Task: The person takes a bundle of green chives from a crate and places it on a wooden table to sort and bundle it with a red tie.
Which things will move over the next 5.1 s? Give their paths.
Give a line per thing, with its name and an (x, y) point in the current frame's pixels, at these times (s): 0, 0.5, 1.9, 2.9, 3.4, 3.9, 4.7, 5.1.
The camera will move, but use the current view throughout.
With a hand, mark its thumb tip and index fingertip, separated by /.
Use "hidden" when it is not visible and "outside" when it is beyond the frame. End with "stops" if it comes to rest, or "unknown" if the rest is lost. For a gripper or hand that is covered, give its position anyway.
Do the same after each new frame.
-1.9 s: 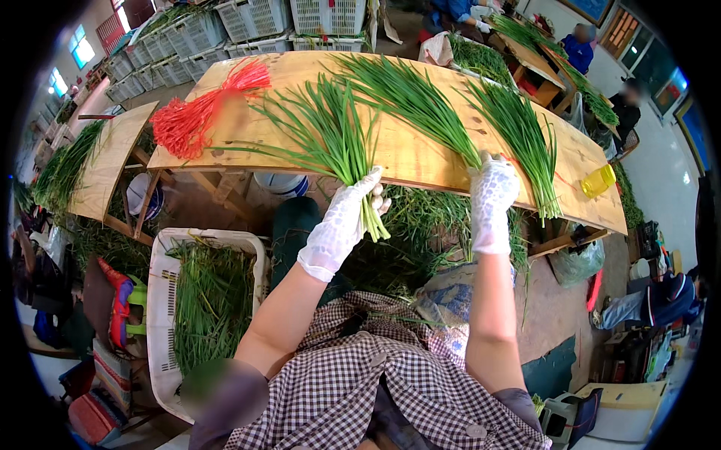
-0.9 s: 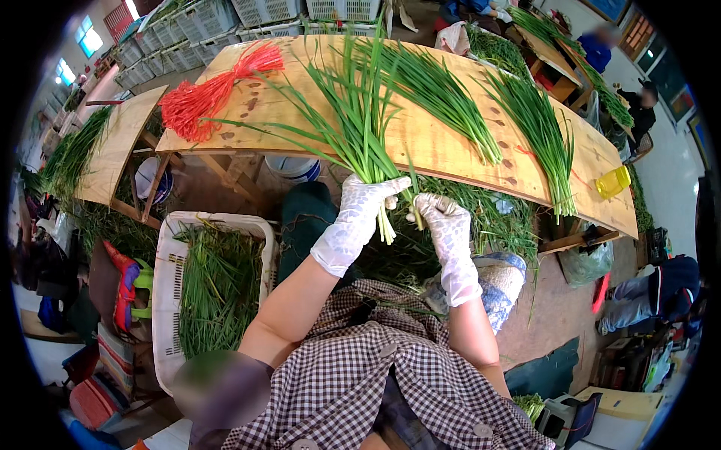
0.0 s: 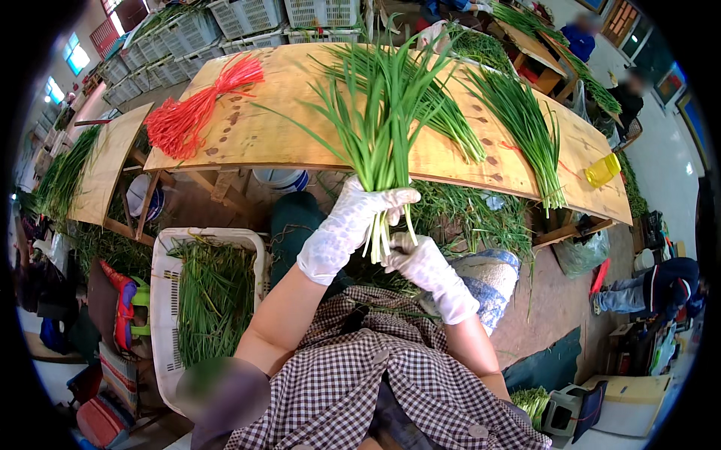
bunch of green chives: (380, 135) (330, 135) (352, 150) (342, 140) (352, 139) (337, 146) (316, 127) (337, 151)
left hand: (407, 190)/(403, 181) (375, 166)/(370, 175) (399, 196)/(391, 187) (390, 176)/(391, 174) (397, 186)/(383, 177) (386, 174)/(390, 173) (374, 163)/(376, 161) (387, 193)/(384, 187)
right hand: (391, 245)/(390, 243) (467, 149)/(474, 152) (412, 216)/(399, 217) (418, 199)/(422, 197) (426, 209)/(416, 209) (492, 133)/(500, 139) (453, 152)/(458, 159) (407, 209)/(402, 207)

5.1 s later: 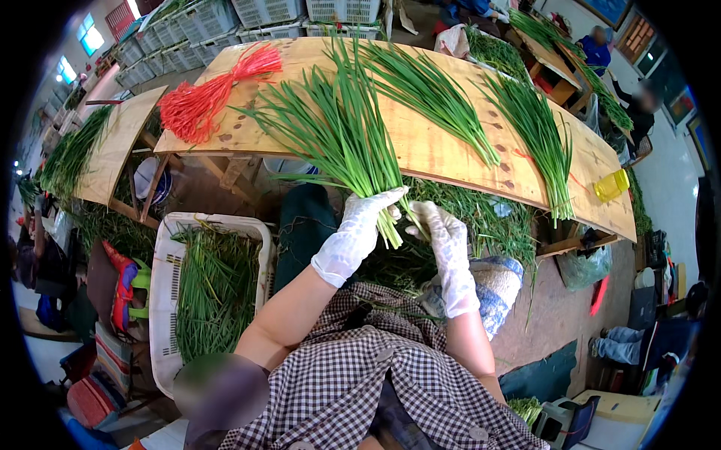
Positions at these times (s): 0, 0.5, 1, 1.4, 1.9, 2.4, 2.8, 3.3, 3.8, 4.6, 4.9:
bunch of green chives: (351, 146) (323, 113) (342, 145) (361, 143) (341, 116) (341, 138) (356, 140) (346, 126) (350, 137) (370, 123) (353, 134)
left hand: (399, 192)/(396, 186) (378, 152)/(381, 138) (400, 182)/(398, 181) (406, 197)/(399, 189) (388, 162)/(394, 149) (394, 174)/(398, 174) (402, 191)/(394, 181) (400, 178)/(403, 161) (398, 172)/(400, 173) (423, 181)/(415, 166) (406, 177)/(401, 172)
right hand: (418, 209)/(413, 207) (466, 197)/(472, 198) (433, 211)/(437, 206) (413, 206)/(411, 203) (467, 197)/(470, 195) (456, 178)/(444, 183) (421, 213)/(423, 212) (487, 160)/(491, 161) (434, 193)/(430, 193) (507, 142)/(515, 142) (444, 200)/(435, 205)

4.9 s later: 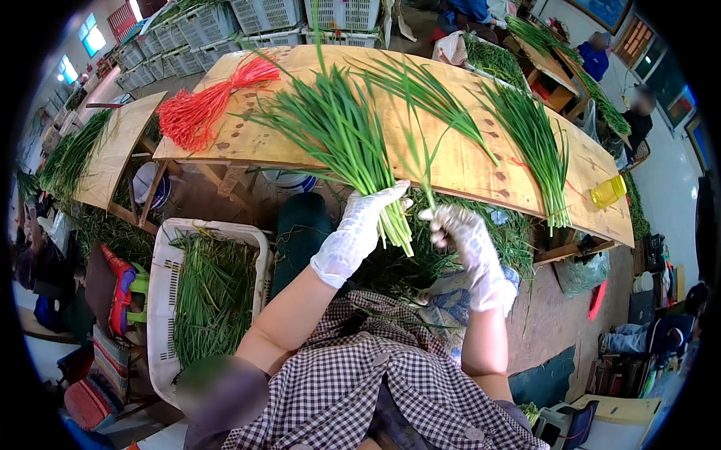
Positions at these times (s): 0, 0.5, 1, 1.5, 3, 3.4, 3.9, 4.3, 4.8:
bunch of green chives: (349, 144) (339, 138) (360, 147) (351, 138) (374, 146) (386, 139) (366, 112) (360, 141) (308, 118)
loose pile of green chives: (437, 99) (437, 99) (437, 99) (437, 99) (437, 99) (437, 99) (462, 109) hidden hidden
left hand: (402, 187)/(396, 182) (386, 183)/(382, 174) (404, 193)/(397, 183) (393, 188)/(395, 173) (412, 205)/(406, 195) (414, 215)/(411, 192) (407, 160)/(401, 153) (405, 194)/(396, 182) (363, 166)/(355, 149)
right hand: (440, 210)/(430, 214) (424, 257)/(427, 253) (412, 233)/(415, 226) (486, 180)/(493, 176) (417, 227)/(423, 223) (416, 251)/(415, 249) (497, 150)/(505, 156) (415, 224)/(415, 222) (416, 248)/(427, 243)

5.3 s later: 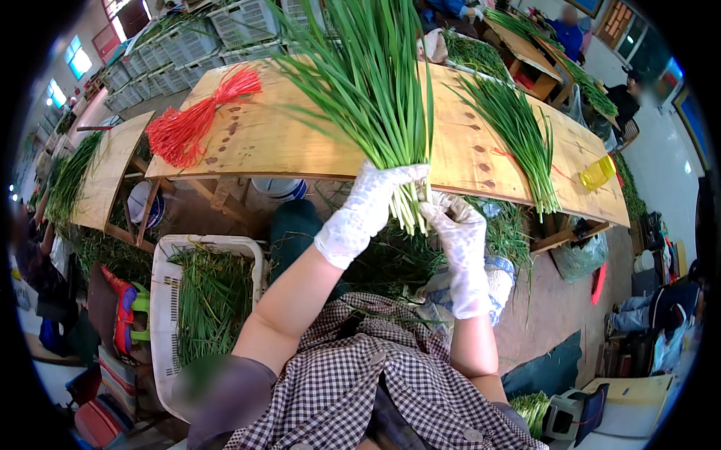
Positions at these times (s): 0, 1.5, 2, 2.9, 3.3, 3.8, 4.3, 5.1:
bunch of green chives: (381, 107) (405, 127) (395, 129) (387, 133) (428, 28) (409, 106) (413, 127) (420, 132)
left hand: (418, 170)/(413, 152) (432, 165)/(446, 162) (417, 166)/(433, 165) (419, 194)/(418, 197) (435, 122)/(428, 100) (450, 158)/(461, 165) (435, 169)/(453, 173) (442, 176)/(456, 182)
right hand: (428, 206)/(431, 196) (485, 194)/(468, 165) (455, 181)/(457, 166) (443, 204)/(456, 186) (402, 112)/(425, 68) (436, 134)/(438, 138) (439, 215)/(453, 175) (449, 205)/(456, 206)

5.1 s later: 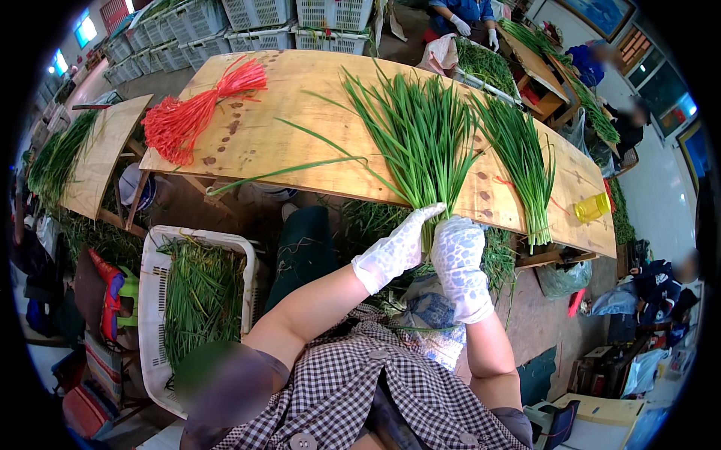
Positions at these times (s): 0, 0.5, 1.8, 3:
bunch of green chives: (426, 155) (419, 158) (422, 160) (524, 165)
left hand: (442, 203)/(455, 210) (431, 198)/(447, 206) (458, 255)/(461, 238) (492, 254)/(497, 231)
right hand: (445, 231)/(451, 232) (440, 264)/(448, 244) (424, 227)/(455, 197) (543, 203)/(555, 199)

